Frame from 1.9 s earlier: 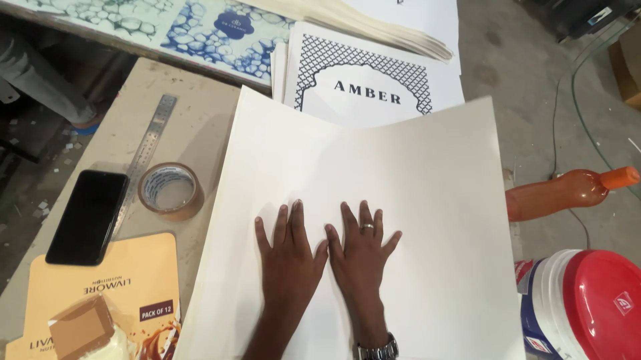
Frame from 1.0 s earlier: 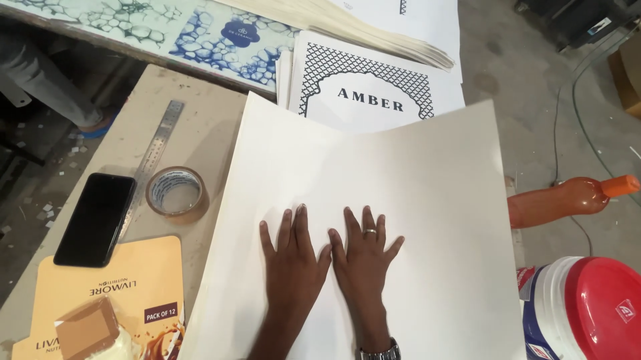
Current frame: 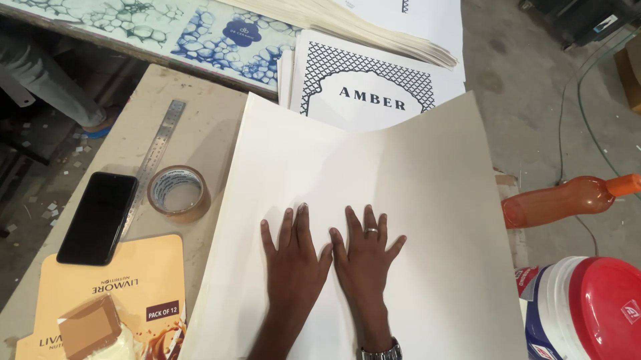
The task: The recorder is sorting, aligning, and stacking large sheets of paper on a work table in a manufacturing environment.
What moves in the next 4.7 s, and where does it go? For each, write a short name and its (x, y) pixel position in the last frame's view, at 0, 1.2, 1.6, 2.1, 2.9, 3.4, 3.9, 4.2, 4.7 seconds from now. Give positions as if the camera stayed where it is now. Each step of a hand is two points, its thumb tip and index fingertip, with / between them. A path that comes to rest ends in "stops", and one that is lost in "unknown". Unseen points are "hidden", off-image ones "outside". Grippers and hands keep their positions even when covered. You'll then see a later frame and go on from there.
large white paper sheet with AMBER print on one side: (359, 233) (360, 231) (377, 234) (386, 210) (386, 94) (391, 83) (403, 56) (337, 60) (332, 96)
left hand: (329, 246)/(303, 212) (329, 246)/(301, 212) (329, 246)/(298, 209) (342, 241)/(313, 212) (353, 249)/(339, 225) (352, 246)/(336, 223) (351, 247)/(339, 226) stops
right hand: (332, 232)/(351, 211) (333, 233)/(351, 211) (322, 322)/(340, 270) (347, 322)/(349, 249) (357, 139)/(367, 130) (386, 119)/(392, 121) (399, 104)/(382, 115) (367, 116)/(368, 129) (346, 160)/(340, 134)

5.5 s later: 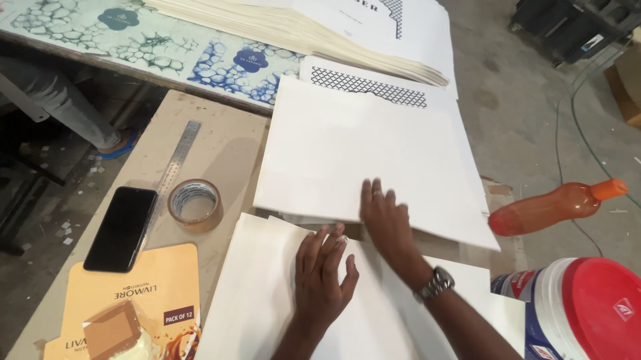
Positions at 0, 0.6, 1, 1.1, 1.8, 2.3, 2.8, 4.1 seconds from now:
large white paper sheet with AMBER print on one side: (369, 158) (365, 176) (343, 171) (342, 175) (348, 176) (363, 148) (356, 156) (359, 165)
left hand: (349, 256)/(342, 240) (344, 249)/(332, 225) (336, 246)/(321, 224) (333, 247)/(315, 221) (329, 245)/(305, 217) (335, 249)/(318, 215) (328, 245)/(321, 216) (337, 248)/(338, 223)
right hand: (379, 212)/(371, 180) (346, 245)/(350, 217) (333, 248)/(356, 219) (330, 247)/(355, 217) (344, 247)/(387, 216) (368, 244)/(391, 223) (365, 241)/(390, 223) (375, 241)/(401, 200)

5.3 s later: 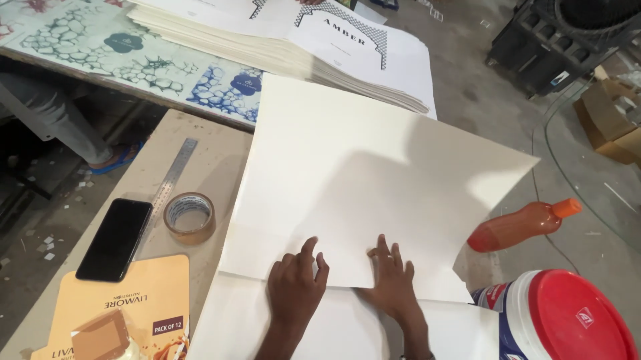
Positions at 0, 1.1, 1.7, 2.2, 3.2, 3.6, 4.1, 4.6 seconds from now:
large white paper sheet with AMBER print on one side: (361, 195) (359, 194) (352, 205) (351, 198) (358, 194) (359, 195) (350, 211) (357, 193)
right hand: (352, 292)/(383, 240) (350, 290)/(366, 243) stops

